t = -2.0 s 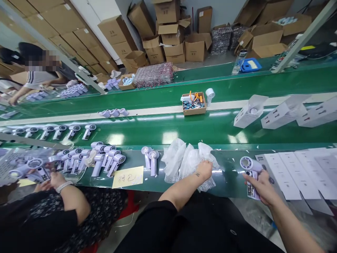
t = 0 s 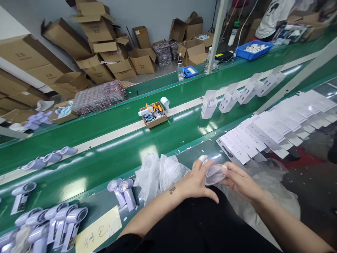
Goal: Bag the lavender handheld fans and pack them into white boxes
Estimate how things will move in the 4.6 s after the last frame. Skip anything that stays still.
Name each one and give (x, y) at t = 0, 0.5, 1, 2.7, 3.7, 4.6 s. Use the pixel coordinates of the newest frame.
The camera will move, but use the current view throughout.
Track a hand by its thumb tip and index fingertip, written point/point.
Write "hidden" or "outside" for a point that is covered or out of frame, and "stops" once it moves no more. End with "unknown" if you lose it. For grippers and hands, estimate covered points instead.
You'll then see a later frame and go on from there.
lavender handheld fan: (214, 174) (199, 172) (196, 157) hidden hidden hidden
lavender handheld fan: (128, 193) (128, 193) (128, 193) hidden (205, 203) (208, 191)
bubble wrap bag: (213, 173) (202, 170) (195, 168) hidden hidden hidden
bubble wrap bag: hidden hidden hidden (172, 185) (179, 178) (183, 173)
white product box: (227, 150) (228, 149) (202, 156) (198, 114) stops
left hand: (216, 188)/(213, 165) (191, 161)/(189, 164) (186, 158)/(183, 157) unknown
right hand: (223, 170)/(222, 174) (241, 160)/(233, 164) (206, 152)/(201, 150) (180, 162)/(181, 162) (197, 200)/(193, 192) (199, 188)/(199, 182)

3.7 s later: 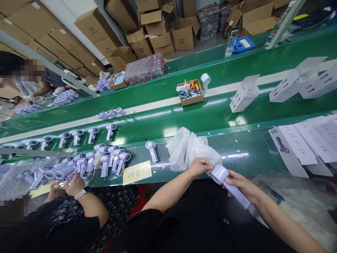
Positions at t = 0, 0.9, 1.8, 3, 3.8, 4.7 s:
lavender handheld fan: (229, 185) (236, 178) (229, 181) (232, 175) (220, 156) (211, 138)
bubble wrap bag: (206, 155) (213, 152) (213, 160) (232, 172) (218, 154) (210, 136)
white product box: (284, 149) (284, 149) (284, 149) (284, 149) (284, 149) (215, 144)
left hand: (213, 167)/(212, 167) (218, 164)/(220, 165) (223, 169)/(221, 166) (228, 171)/(226, 167) (207, 140)/(206, 146) (207, 138)/(205, 136)
right hand: (225, 178)/(220, 171) (230, 169)/(229, 164) (222, 170)/(227, 165) (245, 171)/(243, 173) (276, 159)/(284, 164) (209, 151)/(211, 143)

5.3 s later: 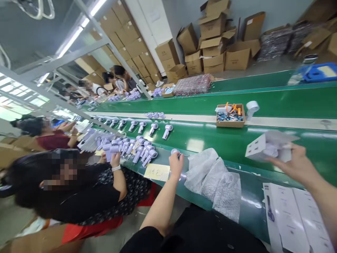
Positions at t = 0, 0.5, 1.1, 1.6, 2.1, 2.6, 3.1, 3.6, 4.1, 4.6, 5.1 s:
lavender handheld fan: (175, 155) (188, 159) (251, 248) (245, 240) (248, 229) (249, 205) (224, 172) (247, 180) (287, 220) hidden hidden
bubble wrap bag: (227, 195) (227, 195) (233, 188) (240, 192) (239, 199) (245, 201) (221, 169) (247, 177) (284, 218) (263, 197) hidden
white product box: (267, 148) (287, 141) stops
white product box: (274, 214) (274, 214) (274, 214) (274, 214) (274, 214) (274, 214) (263, 191) (254, 183) (267, 192) (260, 187) (281, 165)
left hand: (186, 159)/(184, 157) (190, 166)/(192, 171) (226, 206)/(228, 210) (230, 203)/(231, 206) (240, 215)/(241, 217) (248, 223)/(249, 193) (208, 157)/(205, 158) (239, 180)/(238, 175) (267, 206)/(277, 200) (263, 204)/(260, 199) (181, 167)/(180, 169)
right hand: (265, 158)/(277, 151) (263, 163)/(265, 162) (253, 237)/(254, 226) (243, 225)/(244, 222) (247, 213)/(252, 216) (267, 220)/(264, 223) (261, 205)/(251, 198) (266, 181)/(260, 177) (267, 189)/(262, 183) (266, 186)/(259, 181) unknown

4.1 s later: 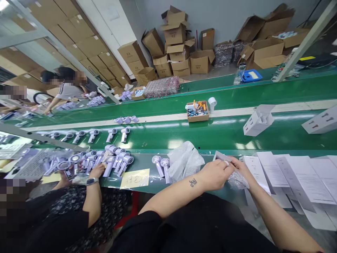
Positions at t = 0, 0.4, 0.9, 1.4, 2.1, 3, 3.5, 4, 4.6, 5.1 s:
lavender handheld fan: (166, 169) (166, 169) (166, 169) (170, 177) (180, 193) (210, 191) (222, 190) (228, 176) (216, 181) (203, 157)
bubble wrap bag: (236, 179) (225, 170) hidden hidden hidden hidden hidden hidden hidden hidden
bubble wrap bag: hidden hidden (188, 165) (188, 165) (187, 163) (211, 167) (217, 169) (228, 178) (216, 183) (202, 158)
white product box: (227, 166) (224, 164) (235, 144) (244, 127) stops
white product box: hidden hidden (246, 177) (246, 177) (246, 177) (246, 177) (246, 177) (246, 177) (247, 176) (229, 162)
left hand: (226, 174)/(231, 167) (225, 175)/(223, 172) (160, 166)/(159, 169) unknown

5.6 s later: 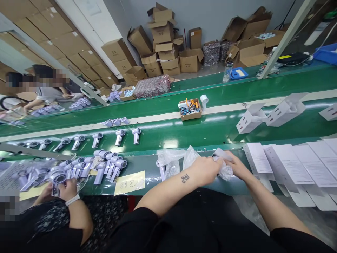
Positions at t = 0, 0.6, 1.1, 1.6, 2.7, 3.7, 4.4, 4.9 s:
lavender handheld fan: (161, 169) (161, 169) (160, 166) (157, 167) (181, 182) (191, 180) (177, 175) hidden
bubble wrap bag: (190, 157) (190, 157) (190, 157) (190, 157) (179, 160) (188, 152) (183, 176) hidden
white product box: (223, 159) (220, 164) (223, 147) (227, 118) stops
left hand: (214, 168)/(217, 161) (217, 174)/(212, 172) (163, 169)/(160, 169) (161, 170)/(162, 170) (175, 164)/(178, 160) (186, 174)/(190, 172) (193, 176)/(194, 176) (141, 183)/(144, 186)
right hand: (221, 157)/(219, 154) (217, 181)/(223, 158) unknown

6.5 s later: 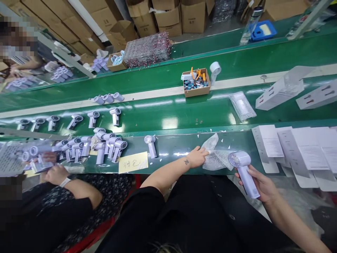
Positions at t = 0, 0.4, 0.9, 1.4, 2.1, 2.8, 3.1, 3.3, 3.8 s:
lavender handheld fan: (242, 105) (242, 105) (242, 105) (242, 105) (242, 105) (242, 105) (242, 105) (294, 71) (260, 134)
lavender handheld fan: (244, 172) (227, 183) (224, 179) (222, 179) (236, 173) (258, 137) (272, 105) (267, 108) (229, 121)
bubble wrap bag: (242, 105) (242, 105) (242, 105) (242, 105) (242, 105) (242, 105) (242, 105) (294, 71) (260, 135)
bubble wrap bag: (212, 149) (224, 152) (212, 147) (220, 149) (211, 134) (247, 129) (262, 114) (252, 115) (224, 124)
left hand: (204, 160)/(202, 162) (218, 163)/(218, 163) (212, 167)/(216, 157) (213, 155)/(216, 156) (227, 156)/(228, 157) (242, 134)/(243, 136) (254, 118)/(251, 122) (251, 116)/(249, 121) (240, 140)/(246, 129)
right hand: (246, 171)/(242, 162) (229, 180)/(222, 165) (226, 174)/(217, 168) (223, 175)/(217, 161) (230, 160)/(231, 158) (251, 135)/(254, 140) (279, 102)/(278, 98) (260, 103)/(277, 91) (258, 129)/(249, 130)

